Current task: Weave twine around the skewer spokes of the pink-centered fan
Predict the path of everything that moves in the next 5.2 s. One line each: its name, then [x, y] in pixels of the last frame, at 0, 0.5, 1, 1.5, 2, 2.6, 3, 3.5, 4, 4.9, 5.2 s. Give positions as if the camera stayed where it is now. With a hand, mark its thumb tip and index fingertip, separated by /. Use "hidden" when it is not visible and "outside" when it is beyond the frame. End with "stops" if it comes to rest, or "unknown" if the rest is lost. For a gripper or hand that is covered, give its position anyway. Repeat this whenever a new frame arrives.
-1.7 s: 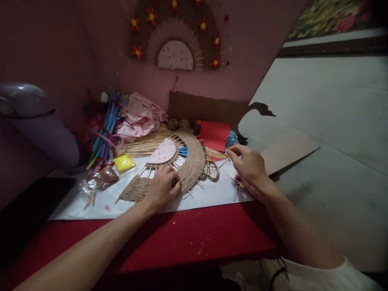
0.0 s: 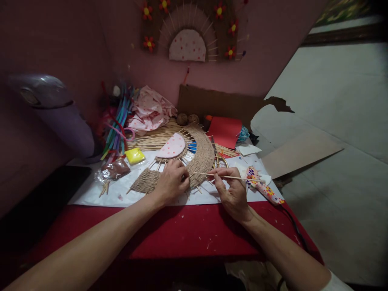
left hand: [188, 177]/[189, 179] [188, 177]/[189, 180] [185, 177]/[190, 182] [185, 177]/[192, 181] [183, 175]/[190, 179] [175, 169]/[182, 169] [173, 167]/[180, 167] [173, 167]/[181, 167] [187, 176]/[187, 177] [189, 179]/[191, 182] [188, 179]/[191, 181]

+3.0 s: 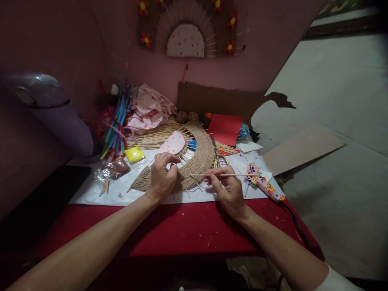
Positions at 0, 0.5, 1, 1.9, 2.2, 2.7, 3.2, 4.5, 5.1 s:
long wooden skewer: [221, 175] [223, 174] [221, 174] [222, 173] [222, 173] [233, 169] [231, 170] [236, 172] [237, 173]
left hand: [172, 165]/[179, 165] [172, 165]/[180, 165] [186, 174]/[187, 175] [189, 177]/[191, 179] [188, 176]/[191, 179] [185, 174]/[188, 176] [187, 176]/[192, 178] [132, 132]/[132, 144] [146, 149]/[146, 150]
right hand: [212, 176]/[210, 175] [213, 174]/[212, 173] [212, 175]/[211, 174] [213, 173]/[213, 173] [213, 173]/[213, 173] [222, 168]/[223, 169] [221, 171]/[220, 171] [223, 174]/[221, 173] [223, 175]/[219, 174]

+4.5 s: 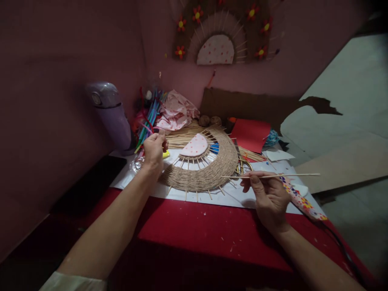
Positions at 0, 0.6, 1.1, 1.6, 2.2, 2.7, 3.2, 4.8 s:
twine-woven fan with pink center: [203, 162] [203, 162] [201, 161] [200, 159] [199, 155] [201, 146] [202, 159] hidden
long wooden skewer: [268, 176] [269, 177] [262, 177] [265, 175] [333, 170] [335, 168] [329, 170] [260, 132]
left hand: [164, 130]/[164, 140] [172, 146]/[172, 147] [191, 148]/[185, 148] unknown
right hand: [252, 176]/[249, 175] [252, 177]/[247, 177] [250, 179]/[244, 177] [256, 176]/[249, 174] [333, 167]/[308, 168] [328, 165]/[301, 166] [334, 167]/[308, 169] [243, 130]/[246, 134]

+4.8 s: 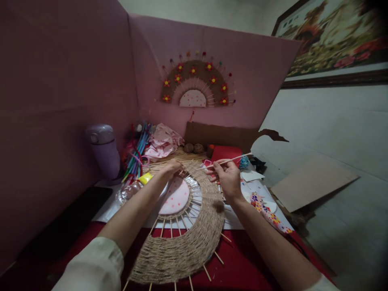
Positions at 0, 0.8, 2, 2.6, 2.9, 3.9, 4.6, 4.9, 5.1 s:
floral-patterned hot glue gun: [266, 209] [266, 209] [266, 209] [263, 206] [263, 205] [284, 190] [270, 169] [212, 176] [206, 178]
long wooden skewer: [226, 162] [205, 162] [255, 153] hidden hidden hidden hidden hidden hidden
right hand: [214, 161]/[218, 162] [198, 162]/[200, 163] [250, 153]/[241, 157] [266, 215]/[267, 203] [264, 211]/[265, 206] [283, 194]/[280, 199] [256, 178]/[267, 186] [210, 184]/[214, 185] [208, 182]/[205, 181]

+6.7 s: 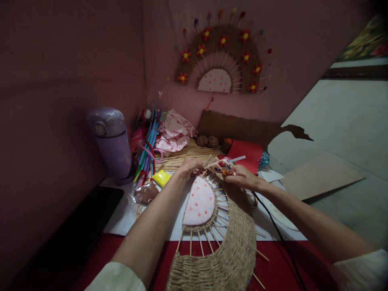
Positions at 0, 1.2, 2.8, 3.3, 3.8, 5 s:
floral-patterned hot glue gun: [223, 167] [223, 168] [228, 165] [276, 173] [293, 202] [291, 212]
right hand: [226, 177]/[232, 179] [226, 179]/[233, 179] [227, 177]/[233, 180] [274, 182]/[276, 185] [292, 200]/[290, 193] [279, 190]/[270, 183]

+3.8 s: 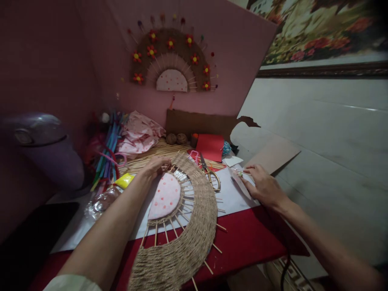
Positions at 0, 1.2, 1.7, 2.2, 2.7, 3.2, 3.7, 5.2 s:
floral-patterned hot glue gun: [242, 179] [224, 183] stops
long wooden skewer: hidden [236, 176] [191, 179] [187, 180] [187, 181] [188, 180] [188, 180] [199, 164]
right hand: [242, 178]/[241, 173] [225, 172]/[219, 167] [187, 177]/[180, 175] [185, 178]/[178, 176] [184, 181]/[180, 181] [186, 178]/[180, 176] [185, 181]/[179, 179] [202, 160]/[198, 162]

